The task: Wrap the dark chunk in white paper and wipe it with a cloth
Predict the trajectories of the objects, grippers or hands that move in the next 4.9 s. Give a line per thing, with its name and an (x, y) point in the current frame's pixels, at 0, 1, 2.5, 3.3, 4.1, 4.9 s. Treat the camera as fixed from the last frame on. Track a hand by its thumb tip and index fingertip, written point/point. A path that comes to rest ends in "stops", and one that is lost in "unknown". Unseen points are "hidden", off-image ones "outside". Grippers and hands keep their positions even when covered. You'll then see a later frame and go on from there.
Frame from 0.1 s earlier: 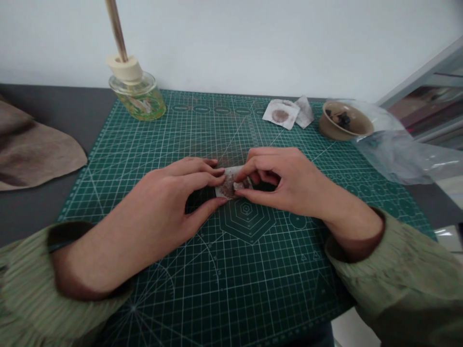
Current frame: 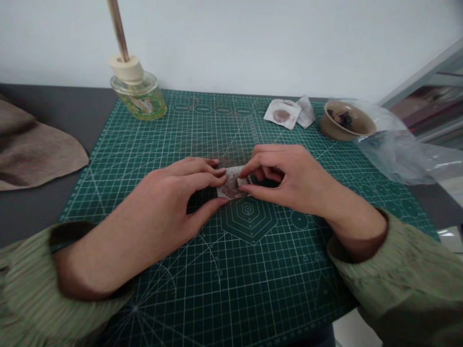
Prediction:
dark chunk: (237, 184) (233, 179) (248, 217) (203, 169) hidden hidden
stained white paper square: (231, 184) (234, 183) (230, 166) (235, 176) (280, 126) (280, 126)
left hand: (225, 196)/(228, 187) (226, 198)/(229, 188) (242, 220)/(250, 209) (219, 186)/(209, 159) unknown
right hand: (234, 187)/(237, 184) (232, 183)/(235, 178) (249, 252)/(253, 206) (236, 172)/(247, 165) (288, 81)/(292, 72) outside/(3, 140)

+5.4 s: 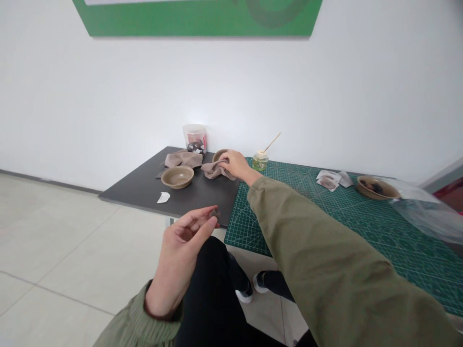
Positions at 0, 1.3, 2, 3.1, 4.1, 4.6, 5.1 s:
dark chunk: (216, 216) (220, 220) (221, 220) (232, 214) (319, 218) hidden hidden
brown cloth: (217, 170) (234, 208) (234, 208) (234, 208) (341, 213) (367, 243) (313, 278)
small brown fragment: hidden hidden (235, 177) (224, 155) hidden hidden hidden
left hand: (219, 216)/(214, 209) (219, 218)/(220, 217) (218, 218)/(222, 220) (231, 214)/(234, 213) (324, 219)/(314, 206) (367, 281)/(336, 267) (321, 277)/(300, 269)
right hand: (214, 163)/(216, 155) (221, 184)/(221, 176) (230, 148)/(229, 143) (219, 155)/(221, 149) (347, 233)/(331, 217) (414, 275)/(403, 266) (422, 292)/(384, 291)

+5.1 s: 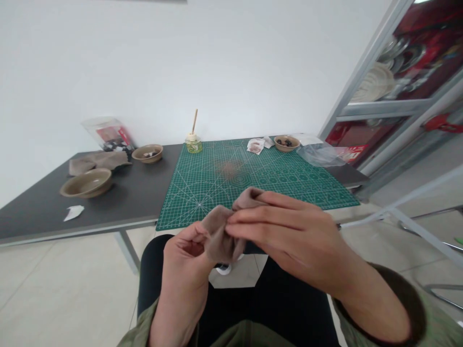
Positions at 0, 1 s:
brown cloth: (228, 229) (195, 215)
left hand: (221, 225)/(214, 227) (192, 214)/(190, 205)
right hand: (253, 203)/(236, 213) (213, 200)/(200, 214)

